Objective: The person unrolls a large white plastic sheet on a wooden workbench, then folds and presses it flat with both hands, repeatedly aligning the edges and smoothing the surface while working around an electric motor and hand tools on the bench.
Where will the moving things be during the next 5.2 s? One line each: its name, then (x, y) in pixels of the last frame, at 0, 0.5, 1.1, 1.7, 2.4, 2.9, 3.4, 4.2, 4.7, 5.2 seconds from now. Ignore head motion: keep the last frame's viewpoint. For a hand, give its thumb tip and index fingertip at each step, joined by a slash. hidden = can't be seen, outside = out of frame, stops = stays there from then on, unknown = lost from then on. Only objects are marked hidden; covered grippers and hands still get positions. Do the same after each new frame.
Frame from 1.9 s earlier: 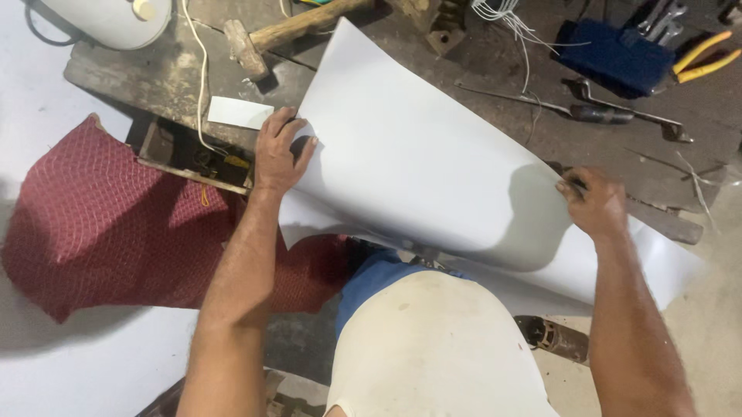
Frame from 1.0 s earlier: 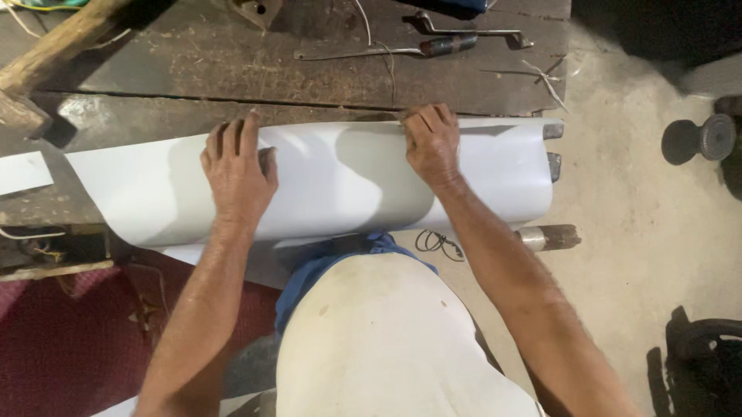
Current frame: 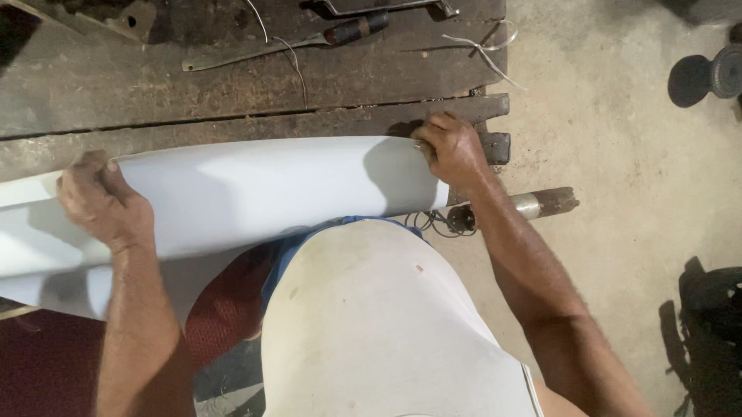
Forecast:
large white plastic sheet: (220, 203) (236, 192) (248, 180) (242, 190) (222, 191) (241, 197) (257, 202) (208, 208) (231, 187) (243, 187)
left hand: (104, 168)/(108, 164) (108, 177)/(101, 156) (147, 179)/(105, 151) (152, 180)/(110, 158) (133, 186)/(116, 162) unknown
right hand: (416, 146)/(415, 137) (426, 115)/(420, 116) (435, 108)/(432, 103) (459, 93)/(453, 95) (394, 143)/(380, 111) unknown

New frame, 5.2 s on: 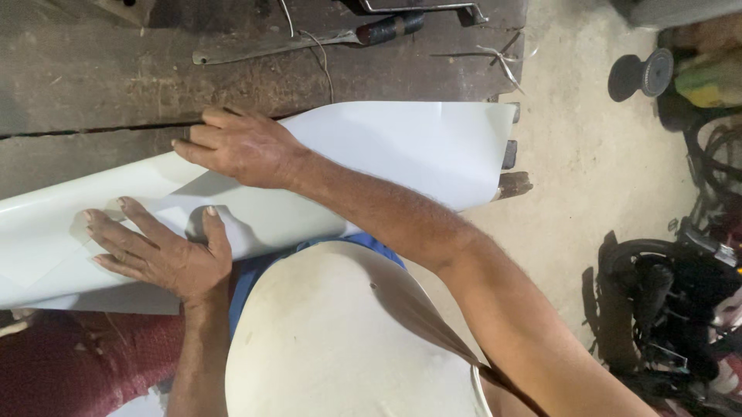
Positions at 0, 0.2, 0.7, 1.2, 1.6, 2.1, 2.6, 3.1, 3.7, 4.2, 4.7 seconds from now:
large white plastic sheet: (249, 206) (241, 215) (168, 228) (221, 226) (215, 227) (210, 233) (212, 229) (185, 215) (165, 230) (164, 227) (169, 220)
left hand: (210, 215)/(122, 201) (195, 225)/(109, 210) (78, 211)/outside (89, 246)/(49, 233) (75, 244)/(43, 243) (71, 247)/(45, 245) (82, 245)/(61, 247) (89, 214)/(2, 201) (58, 197)/outside (64, 196)/outside (74, 192)/outside
right hand: (213, 159)/(180, 147) (216, 169)/(174, 161) (216, 222)/(171, 206) (186, 205)/(122, 178) (150, 215)/(92, 192) (181, 191)/(121, 188) (171, 181)/(96, 184) (180, 188)/(121, 164) (44, 184)/outside (12, 183)/outside outside

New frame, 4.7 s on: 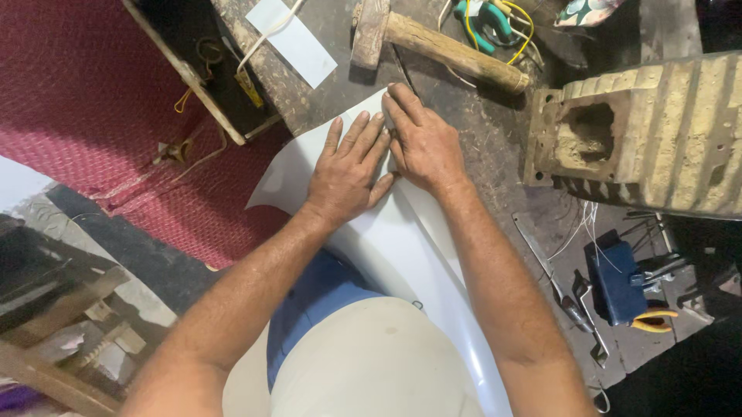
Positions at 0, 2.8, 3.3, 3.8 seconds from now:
large white plastic sheet: (406, 249) (428, 306) (433, 309) (433, 296)
right hand: (393, 137)/(386, 96) outside outside (526, 390)/(537, 385)

